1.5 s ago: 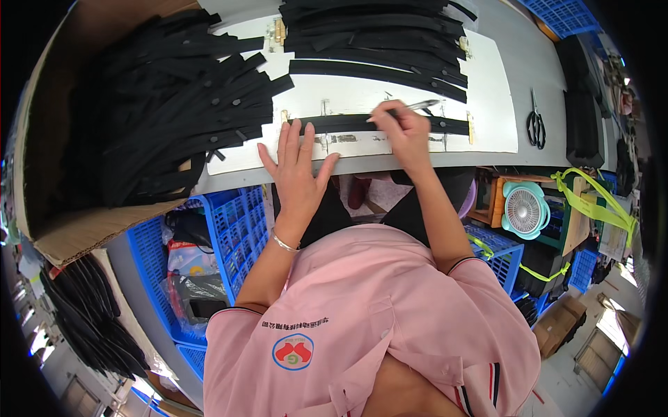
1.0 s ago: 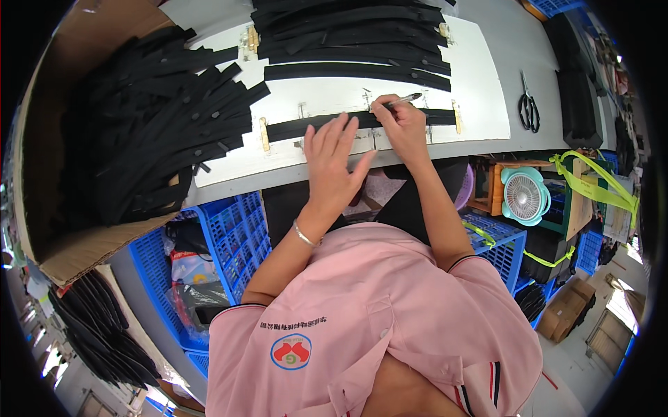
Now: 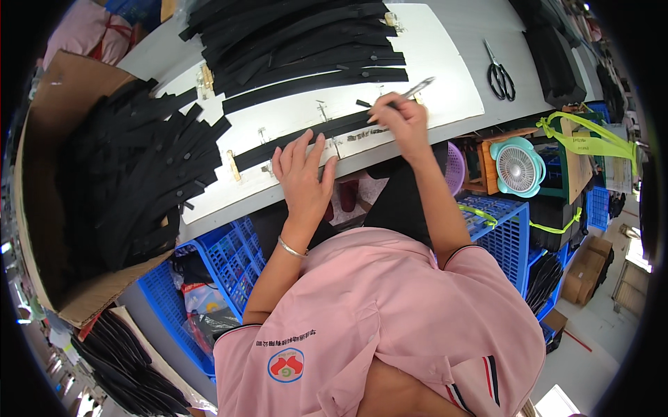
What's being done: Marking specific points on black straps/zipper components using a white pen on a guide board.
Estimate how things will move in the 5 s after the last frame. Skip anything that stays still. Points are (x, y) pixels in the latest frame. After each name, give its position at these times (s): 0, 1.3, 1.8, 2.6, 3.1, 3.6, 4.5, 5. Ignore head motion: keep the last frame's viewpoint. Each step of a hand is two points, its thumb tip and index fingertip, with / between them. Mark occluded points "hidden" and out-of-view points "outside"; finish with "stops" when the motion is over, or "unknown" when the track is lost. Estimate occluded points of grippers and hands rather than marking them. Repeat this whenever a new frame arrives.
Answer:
white marking pen: (402, 98) (407, 101) (401, 103) (431, 91) (430, 90) (384, 135) (407, 128) (296, 122)
black zipper strip: (324, 130) (324, 130) (324, 130) (316, 93) stops
black zipper strip: hidden hidden hidden hidden (161, 206) (281, 145) (307, 137) (324, 130)
left hand: (333, 161)/(324, 139) (381, 121)/(377, 111) (380, 122)/(376, 108) (298, 121)/(304, 92) (196, 164)/(193, 159) (353, 139)/(350, 115) (294, 175)/(255, 155) (297, 175)/(256, 155)
right hand: (376, 109)/(371, 111) (391, 107)/(389, 107) (387, 112)/(388, 112) (410, 91)/(409, 94) (407, 93)/(404, 92) (369, 135)/(372, 113) (389, 115)/(384, 100) (272, 134)/(275, 131)

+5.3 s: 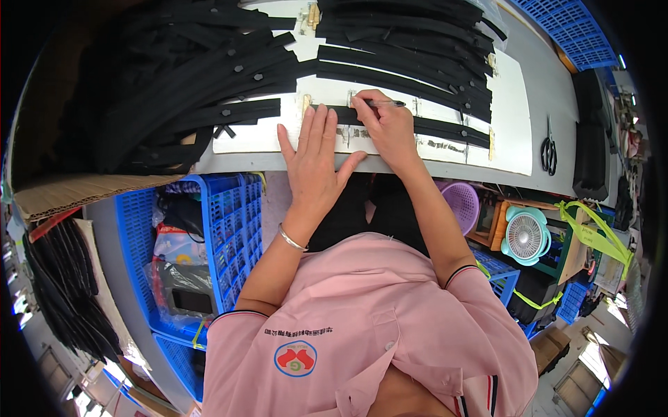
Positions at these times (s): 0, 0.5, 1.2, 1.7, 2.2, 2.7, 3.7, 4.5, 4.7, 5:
white marking pen: (378, 103) (370, 111) (439, 115) (432, 119) (490, 131) (487, 131) (473, 130) (501, 141) stops
black zipper strip: (407, 123) (407, 123) (407, 123) (407, 123) (407, 123) (407, 123) (407, 123) (414, 92) (408, 92) (408, 92)
left hand: (361, 154)/(330, 115) (360, 155)/(332, 115) (395, 163)/(379, 114) (407, 163)/(401, 126) (401, 160)/(396, 126) (452, 146)/(455, 132) (452, 137)/(455, 130) (407, 105)/(419, 88) (288, 99)/(306, 68) (274, 80)/(271, 70)
right hand: (353, 102)/(355, 100) (351, 113)/(352, 115) (419, 108)/(416, 112) (414, 116)/(412, 120) (469, 123)/(460, 125) (471, 120)/(465, 123) (464, 128)/(459, 128) (482, 130)/(476, 130) stops

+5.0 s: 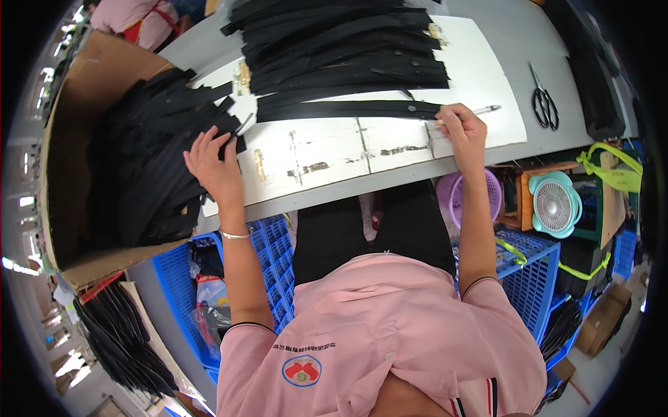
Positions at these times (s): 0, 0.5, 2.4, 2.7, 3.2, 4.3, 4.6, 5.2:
white marking pen: (468, 116) (425, 170) (319, 135) (310, 139) (394, 116) (410, 124) (463, 114) (445, 117)
black zipper strip: (188, 172) (329, 153) (357, 143) stops
left hand: (234, 142)/(229, 134) (393, 162)/(392, 135) (324, 187)/(290, 158) (322, 188)/(290, 160) (322, 189)/(286, 157) (368, 180)/(350, 147) (366, 178)/(349, 148) (416, 139)/(417, 131)
right hand: (442, 110)/(438, 113) (412, 154)/(418, 133) (301, 148)/(304, 146) (296, 155)/(299, 151) (370, 116)/(370, 120) (384, 131)/(381, 138) (440, 109)/(433, 112) (428, 115)/(427, 117)

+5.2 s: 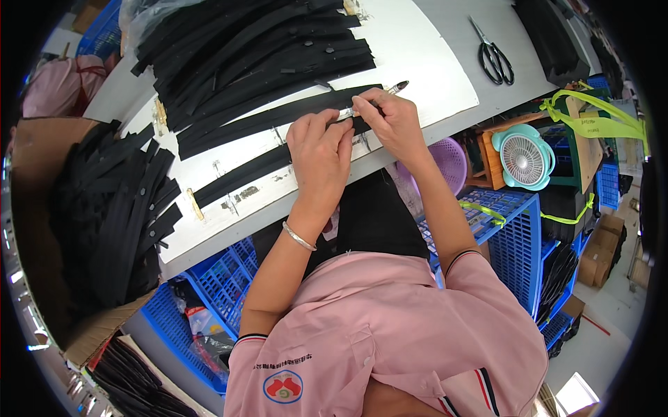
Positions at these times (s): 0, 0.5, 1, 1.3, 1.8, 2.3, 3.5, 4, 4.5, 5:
white marking pen: (378, 100) (377, 104) (384, 106) (400, 107) (391, 114) (395, 110) (389, 131) (400, 118) (394, 108) (400, 115)
black zipper strip: (280, 115) (280, 115) (280, 115) (259, 72) hidden hidden hidden hidden hidden hidden
black zipper strip: (286, 155) (286, 155) (286, 155) (253, 88) hidden hidden hidden hidden hidden hidden
stack of black zippers: (256, 54) (256, 54) (256, 54) (246, 40) (216, 12) (224, 17) (188, 4) (209, 18) stops
clear plastic bag: (157, 15) (157, 15) (157, 15) (157, 15) (157, 15) (157, 15) outside (138, 104) stops
loose heap of black zippers: (110, 214) (110, 214) (110, 214) (110, 214) (110, 214) (110, 214) (110, 214) (110, 214) (103, 228) (105, 235)
left hand: (349, 133)/(347, 123) (349, 133)/(348, 124) (347, 136)/(338, 100) (306, 67)/(275, 25) outside (274, 4)/outside outside (255, 35)/(251, 15) (165, 193)/(139, 182) (176, 198)/(168, 195)
right hand: (357, 102)/(357, 104) (356, 103)/(358, 108) (362, 113)/(364, 120) (371, 109)/(369, 119) (362, 116)/(364, 126) (362, 107)/(361, 108) (360, 119)/(359, 110) (372, 104)/(367, 100) (365, 92)/(361, 87) (373, 100)/(369, 90)

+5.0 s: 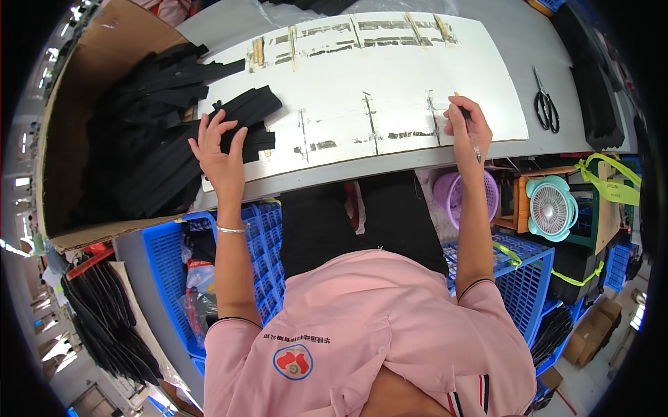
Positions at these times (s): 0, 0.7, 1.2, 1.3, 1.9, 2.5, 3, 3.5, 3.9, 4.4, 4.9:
white marking pen: (469, 127) (467, 140) (414, 161) (429, 157) (470, 146) (359, 109) (339, 116) (338, 121) (350, 122) (405, 110) (402, 113)
black zipper strip: hidden (199, 126) (321, 137) (338, 131) (365, 122) stops
left hand: (245, 132)/(238, 126) (239, 115)/(237, 103) (376, 154)/(372, 118) (365, 160)/(354, 120) (321, 174)/(291, 137) (324, 177)/(296, 140) (327, 175)/(300, 141) (327, 176)/(301, 140) (322, 177)/(299, 141) (342, 161)/(326, 131) (365, 131)/(364, 123)
right hand: (450, 108)/(449, 99) (448, 119)/(447, 110) (399, 153)/(409, 128) (415, 148)/(426, 125) (457, 134)/(462, 120) (330, 111)/(325, 109) (315, 122)/(320, 123) (313, 132)/(317, 131) (324, 130)/(326, 134) (380, 107)/(380, 109) (377, 113)/(379, 117)

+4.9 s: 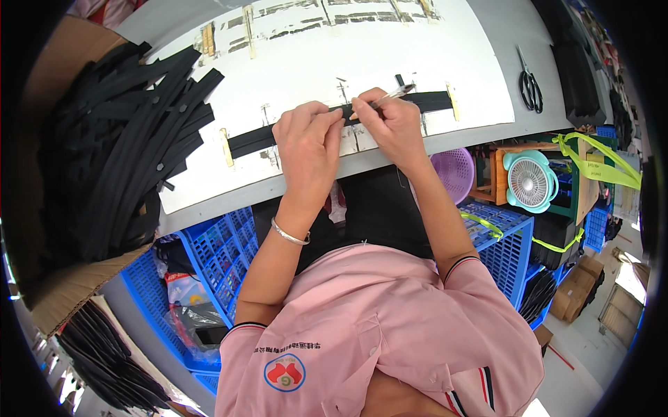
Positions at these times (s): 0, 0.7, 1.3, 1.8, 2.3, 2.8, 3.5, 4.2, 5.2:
white marking pen: (383, 100) (464, 95) (440, 91) (441, 93) (464, 97) (464, 94) (467, 98) (444, 147) (308, 101)
black zipper strip: (340, 115) (340, 115) (340, 115) (340, 115) (338, 112) (327, 61) stops
black zipper strip: hidden hidden hidden hidden hidden hidden (150, 156) (338, 112) (338, 116)
left hand: (340, 123)/(339, 114) (336, 124)/(334, 114) (407, 110)/(407, 102) (405, 109)/(406, 100) (410, 132)/(405, 104) (370, 89)/(348, 57) (220, 106)/(219, 91) (318, 162)/(289, 126) (307, 168)/(266, 134)
right hand: (354, 102)/(356, 105) (431, 86)/(424, 88) (419, 85)/(417, 88) (420, 91)/(418, 97) (440, 92)/(433, 96) (443, 88)/(436, 90) (440, 88)/(435, 83) (433, 125)/(443, 103) (277, 116)/(278, 113)

